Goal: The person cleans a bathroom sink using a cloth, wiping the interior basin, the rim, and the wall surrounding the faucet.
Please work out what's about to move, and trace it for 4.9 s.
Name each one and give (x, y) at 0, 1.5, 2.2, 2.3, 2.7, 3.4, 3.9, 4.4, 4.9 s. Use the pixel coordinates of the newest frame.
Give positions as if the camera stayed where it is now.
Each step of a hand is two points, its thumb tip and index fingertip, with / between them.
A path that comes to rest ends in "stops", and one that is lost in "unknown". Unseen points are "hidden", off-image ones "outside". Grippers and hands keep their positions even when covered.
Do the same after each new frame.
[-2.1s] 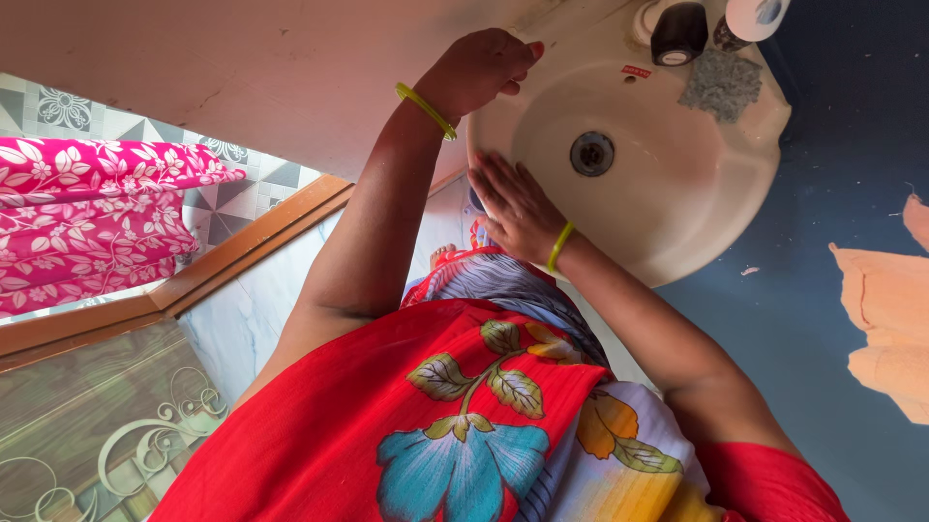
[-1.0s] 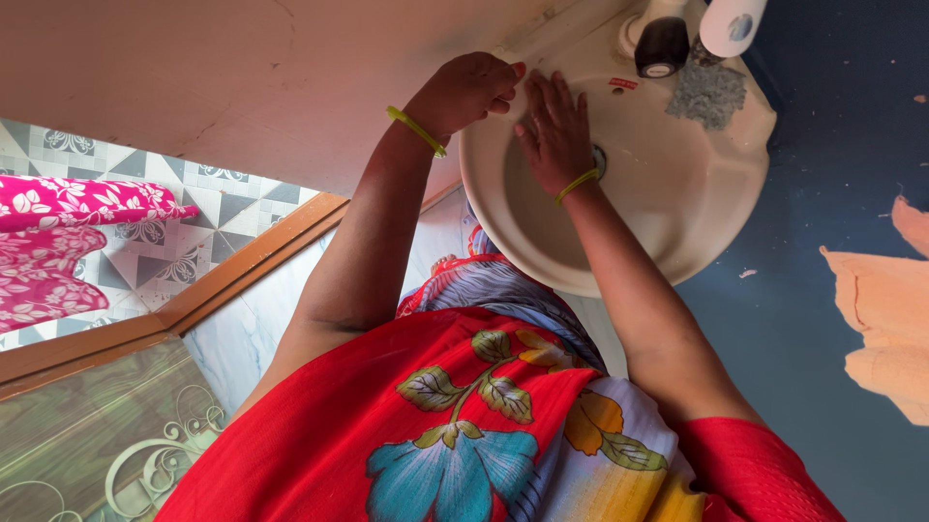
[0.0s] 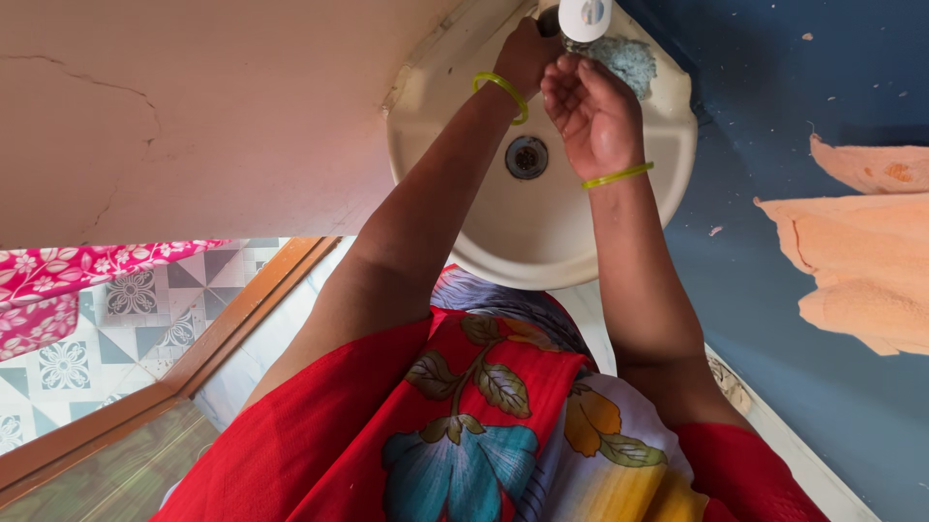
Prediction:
black faucet knob: (550, 23) (557, 33) (557, 33) (557, 33) (557, 33) (580, 20) (570, 15) (571, 20) (573, 25)
left hand: (560, 32)/(544, 39) (458, 51)/(453, 36) (425, 79)/(425, 86) (428, 79)/(427, 87) (440, 84)/(435, 95) (603, 42)/(575, 43) (566, 28)/(576, 50) (540, 39)/(555, 47) (560, 47)/(558, 54)
right hand: (589, 64)/(570, 66) (519, 37)/(498, 21) (446, 101)/(478, 55) (457, 91)/(483, 48) (490, 84)/(508, 44) (618, 93)/(608, 83) (590, 42)/(577, 41) (539, 16)/(532, 26) (563, 8)/(567, 14)

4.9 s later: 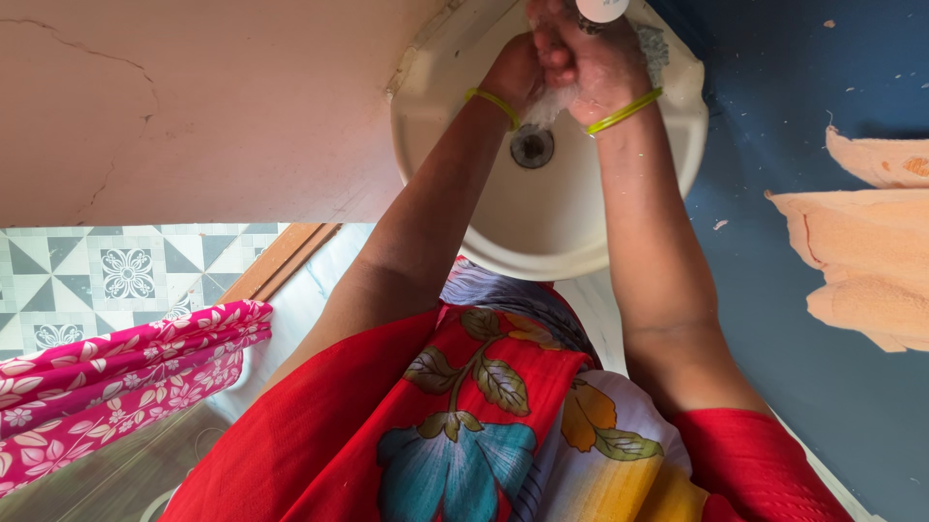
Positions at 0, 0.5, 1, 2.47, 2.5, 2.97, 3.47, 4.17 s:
grey scrubbing cloth: (653, 51) (653, 51) (653, 51) (635, 52) (636, 51) (641, 80) (608, 58) hidden
left hand: (557, 42)/(556, 49) (597, 32)/(572, 31) (559, 94)/(541, 81) (463, 179)/(462, 164) stops
right hand: (552, 7)/(556, 13) (605, 149)/(594, 155) (526, 247)/(517, 237) (574, 68)/(580, 47) (572, 65)/(579, 45) (611, 118)/(625, 76) (587, 83)/(595, 51) (575, 58)/(583, 40)

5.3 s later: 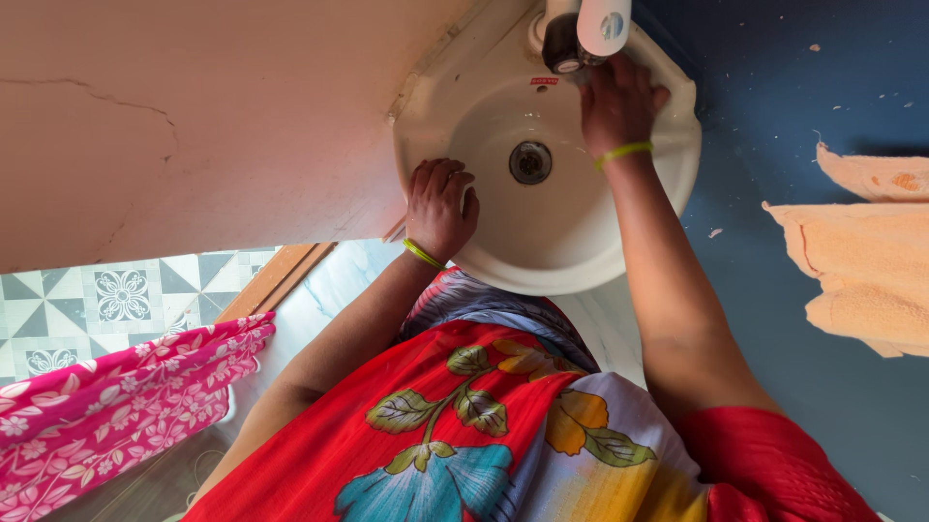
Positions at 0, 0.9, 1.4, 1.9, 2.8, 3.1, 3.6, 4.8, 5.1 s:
grey scrubbing cloth: hidden (610, 80) (611, 75) (673, 90) (664, 86) (647, 54) hidden (646, 74) (662, 108)
right hand: (585, 93)/(592, 69) (596, 102)/(608, 74) (584, 101)/(610, 63) (629, 130)/(655, 93) (618, 137)/(644, 98) (588, 116)/(621, 75) (563, 82)/(591, 41) (590, 123)/(622, 85) (613, 154)/(642, 111)

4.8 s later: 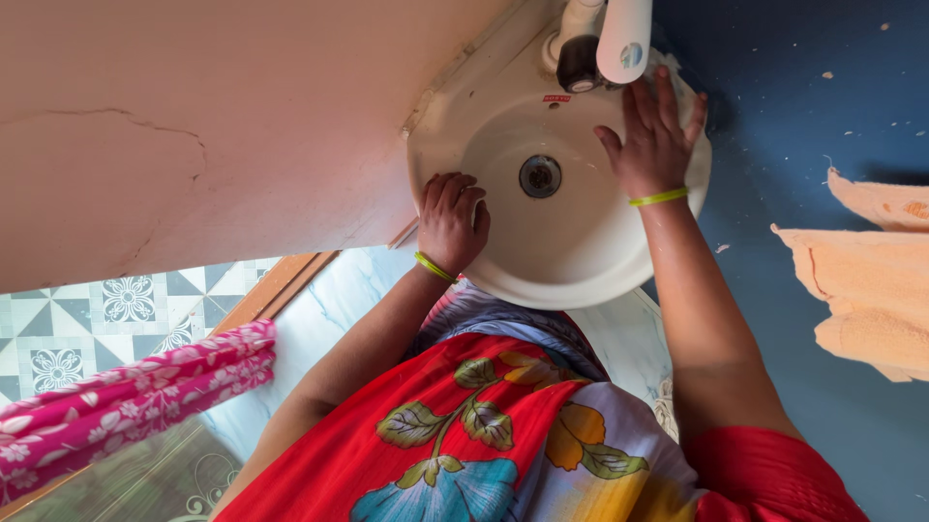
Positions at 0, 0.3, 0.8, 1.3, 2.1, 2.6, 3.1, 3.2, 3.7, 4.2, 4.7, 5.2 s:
grey scrubbing cloth: (656, 84) (672, 118) (669, 192) (675, 158) (660, 212) (655, 219) (660, 217) (673, 193) (652, 252) (567, 281) (583, 276) (557, 269)
left hand: (479, 205)/(480, 194) (479, 203)/(477, 199) (476, 202)/(473, 216) (479, 205)/(474, 216) (481, 204)/(476, 214) (480, 205)/(476, 214) (481, 204)/(476, 211) (481, 203)/(476, 212) (464, 198)/(459, 187) (415, 189)/(402, 174) (420, 267)/(416, 266) (400, 329)/(394, 331)
right hand: (600, 133)/(632, 95) (623, 164)/(652, 121) (631, 235)/(655, 200) (639, 197)/(670, 161) (640, 240)/(658, 211) (644, 248)/(651, 223) (657, 244)/(657, 221) (670, 225)/(670, 201) (652, 278)/(648, 265) (579, 308)/(571, 290) (591, 302)/(584, 285) (564, 296)/(560, 279)

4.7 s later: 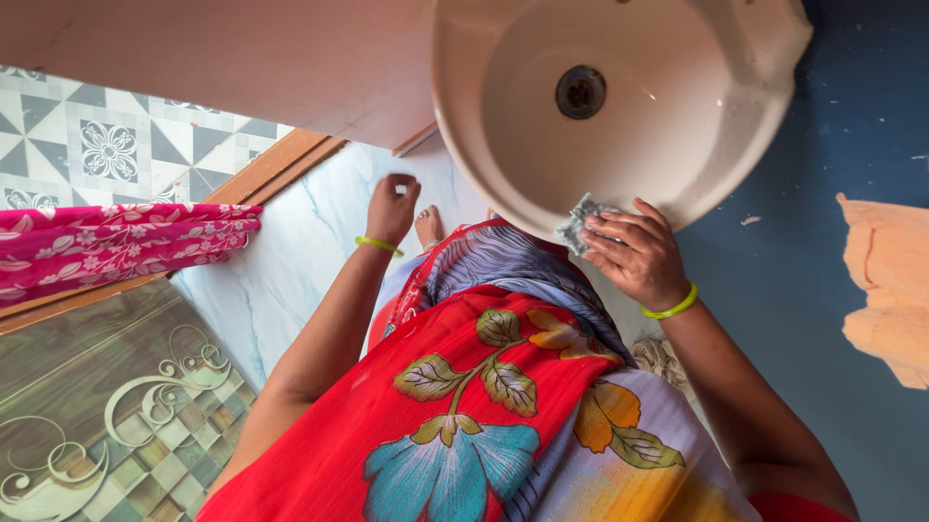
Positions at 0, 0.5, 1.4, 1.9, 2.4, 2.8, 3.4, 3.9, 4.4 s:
grey scrubbing cloth: (585, 225) (560, 210) (524, 181) (536, 175) (527, 159) (543, 185) (512, 72) (508, 80) (517, 111)
left hand: (414, 183)/(411, 182) (379, 247)/(372, 248) (367, 248)/(361, 251) (365, 252)/(359, 255) (367, 251)/(362, 254) (367, 255)/(361, 258) stops
right hand: (585, 254)/(583, 234) (560, 240)/(561, 221) (514, 206)/(524, 186) (526, 196)/(538, 179) (511, 186)/(520, 162) (529, 206)/(538, 188) (514, 102)/(512, 87) (515, 109)/(507, 90) (523, 138)/(514, 120)

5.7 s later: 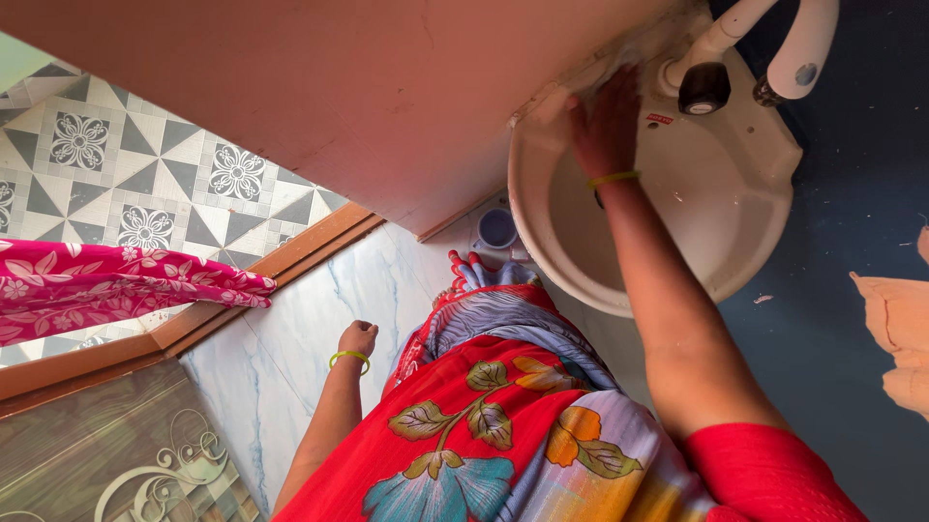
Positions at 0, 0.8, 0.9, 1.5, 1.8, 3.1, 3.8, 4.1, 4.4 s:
grey scrubbing cloth: (623, 64) (615, 75) (634, 63) (573, 79) (606, 57) (658, 26) (622, 47) (652, 22) (618, 52)
right hand: (570, 101)/(622, 67) (550, 107)/(612, 77) (571, 92)/(629, 67) (518, 126)/(574, 86) (554, 89)/(612, 54) (619, 39)/(659, 11) (582, 60)/(634, 32) (619, 29)/(669, 2) (586, 73)/(628, 34)

